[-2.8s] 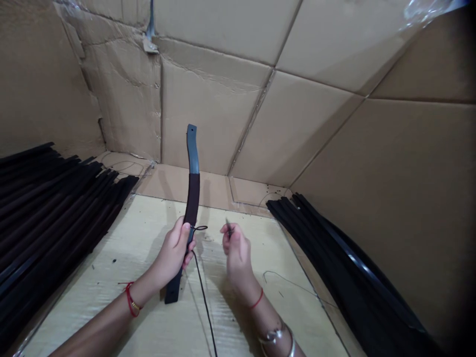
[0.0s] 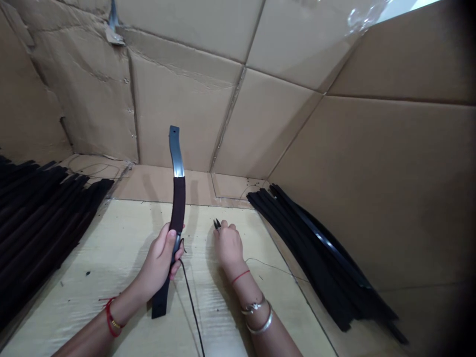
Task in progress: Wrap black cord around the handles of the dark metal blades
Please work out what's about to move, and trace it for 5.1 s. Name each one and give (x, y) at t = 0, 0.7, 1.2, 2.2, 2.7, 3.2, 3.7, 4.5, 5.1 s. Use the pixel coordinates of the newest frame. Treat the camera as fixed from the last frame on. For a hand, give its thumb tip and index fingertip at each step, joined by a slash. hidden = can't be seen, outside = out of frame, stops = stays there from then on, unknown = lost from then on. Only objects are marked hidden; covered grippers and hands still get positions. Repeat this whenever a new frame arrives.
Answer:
cord-wrapped curved metal blade: (177, 218) (177, 219) (180, 219) (177, 220) (180, 223) (168, 212) (84, 174) (176, 218) (179, 215)
bare curved dark metal blade: hidden hidden hidden (242, 212) (200, 241) (195, 241) (194, 242) (195, 228) (195, 228)
black thread snips: (218, 227) (222, 236) (222, 236) (222, 236) (222, 236) (222, 236) (222, 236) (208, 226) (188, 243)
black cord: (192, 302) (194, 307) (192, 311) (190, 307) (185, 315) (179, 309) (177, 303) stops
left hand: (179, 227)/(185, 229) (179, 229)/(184, 228) (181, 229)/(185, 232) (180, 226)/(183, 232) (183, 229)/(183, 236) (170, 219)/(171, 227) (103, 195)/(106, 199) (176, 224)/(183, 228) (178, 230)/(184, 232)
right hand: (218, 231)/(221, 229) (289, 241)/(295, 238) unknown

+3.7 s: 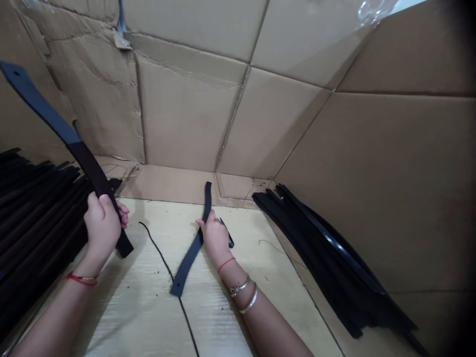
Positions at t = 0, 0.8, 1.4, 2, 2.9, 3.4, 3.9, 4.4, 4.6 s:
cord-wrapped curved metal blade: (94, 174) (181, 217) (184, 214) stops
bare curved dark metal blade: (199, 241) (199, 227) stops
black thread snips: (228, 236) (212, 225) (192, 241) (193, 241) (198, 247) stops
left hand: (112, 194)/(115, 198) (181, 222)/(188, 227) (183, 229)/(188, 231) (183, 228)/(189, 232) (184, 233)/(188, 241) stops
right hand: (201, 219)/(211, 216) (213, 218)/(213, 221) (184, 239)/(190, 252) (185, 237)/(191, 251) (187, 238)/(195, 251) stops

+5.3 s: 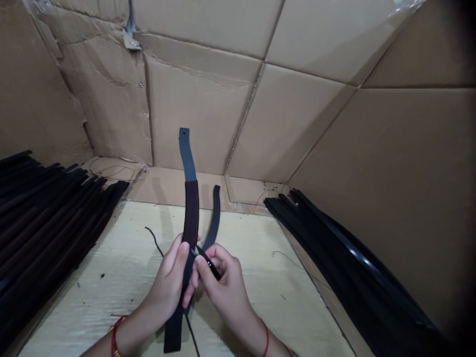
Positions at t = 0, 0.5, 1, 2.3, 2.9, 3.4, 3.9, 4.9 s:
cord-wrapped curved metal blade: (191, 230) (191, 226) (190, 225) (200, 234) (191, 231) (196, 234) stops
left hand: (190, 240)/(197, 243) (192, 243)/(196, 249) (191, 242)/(196, 245) (201, 250)/(205, 262) (186, 234)/(200, 235) (188, 238)/(205, 251) (195, 248)/(204, 247) (196, 250)/(206, 247)
right hand: (194, 251)/(202, 264) (194, 253)/(204, 265) (195, 254)/(203, 266) (199, 251)/(207, 265) (194, 254)/(204, 266) (195, 253)/(205, 255) (199, 251)/(214, 251) (202, 252)/(217, 259)

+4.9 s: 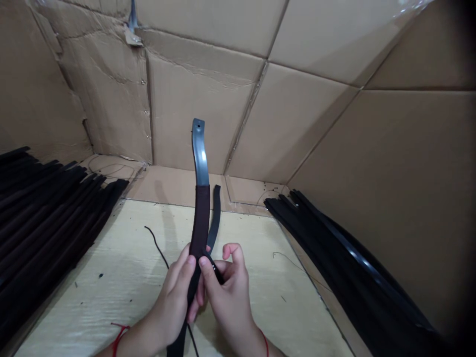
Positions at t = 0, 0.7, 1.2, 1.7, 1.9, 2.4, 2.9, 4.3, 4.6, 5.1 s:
cord-wrapped curved metal blade: (199, 236) (183, 230) (197, 236) (197, 237) (194, 235) (198, 237) (203, 239) (182, 228) (190, 229) (187, 232)
black thread snips: (214, 268) (210, 269) (209, 268) (209, 269) (210, 267) (211, 267) (213, 269) hidden (219, 259) (219, 257)
left hand: (198, 251)/(207, 248) (178, 234)/(197, 237) (186, 240)/(203, 241) (188, 241)/(203, 241) (185, 239)/(201, 238) (191, 244)/(204, 243) (198, 253)/(207, 257) (177, 228)/(196, 238) (189, 232)/(197, 249) (186, 228)/(192, 252)

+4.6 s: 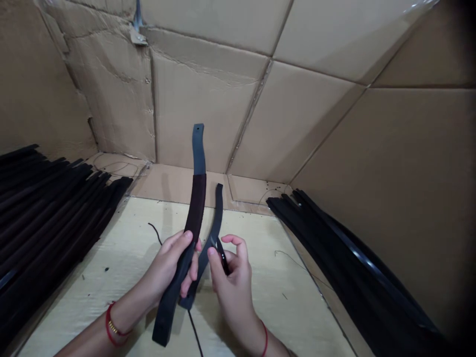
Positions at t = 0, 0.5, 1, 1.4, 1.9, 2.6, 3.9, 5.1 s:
cord-wrapped curved metal blade: (193, 226) (190, 229) (94, 217) outside outside hidden hidden hidden
bare curved dark metal blade: (208, 247) (208, 247) (208, 247) (208, 247) (208, 247) (208, 247) (208, 247) (164, 192)
black thread snips: (222, 255) (222, 252) (221, 245) (218, 246) (217, 247) (240, 226) (255, 236) (255, 236)
black cord: (190, 316) (190, 316) (190, 316) (190, 316) (190, 316) (190, 316) (193, 329) (239, 321)
left hand: (192, 229)/(200, 246) (188, 225)/(194, 249) (104, 230)/(101, 218) outside outside (53, 258)/(41, 239) (203, 244)/(196, 248) (168, 163)/(175, 172)
right hand: (211, 246)/(221, 244) (213, 243)/(221, 240) (214, 238)/(221, 235) (209, 240)/(216, 236) (207, 241)/(215, 237) (238, 230)/(241, 218) (195, 252)/(194, 247) (218, 247)/(221, 255)

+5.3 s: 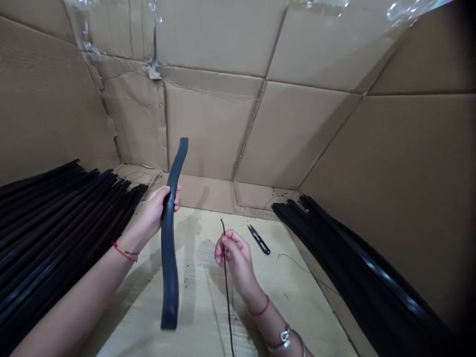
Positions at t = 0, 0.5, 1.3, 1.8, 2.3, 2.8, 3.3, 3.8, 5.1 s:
bare curved dark metal blade: (167, 218) (165, 232) (205, 223) (196, 214) (187, 231) (163, 207) (166, 283) (178, 296) (187, 292)
black cord: (228, 293) (231, 298) (229, 296) (246, 296) (245, 296) (235, 294) (233, 291) (232, 299) (229, 309)
left hand: (173, 185)/(180, 189) (160, 199)/(170, 199) (174, 212)/(175, 212) (188, 223)/(196, 211) (184, 229)/(193, 218) (152, 195)/(166, 197) (193, 225)/(198, 246) (203, 244)/(207, 269) (208, 258)/(217, 279)
right hand: (222, 236)/(225, 244) (228, 229)/(230, 235) (232, 232)/(224, 229) (241, 223)/(245, 225) (240, 223)/(242, 225) (226, 243)/(229, 252) (221, 236)/(217, 236) (212, 249)/(205, 251) (210, 259)/(212, 253)

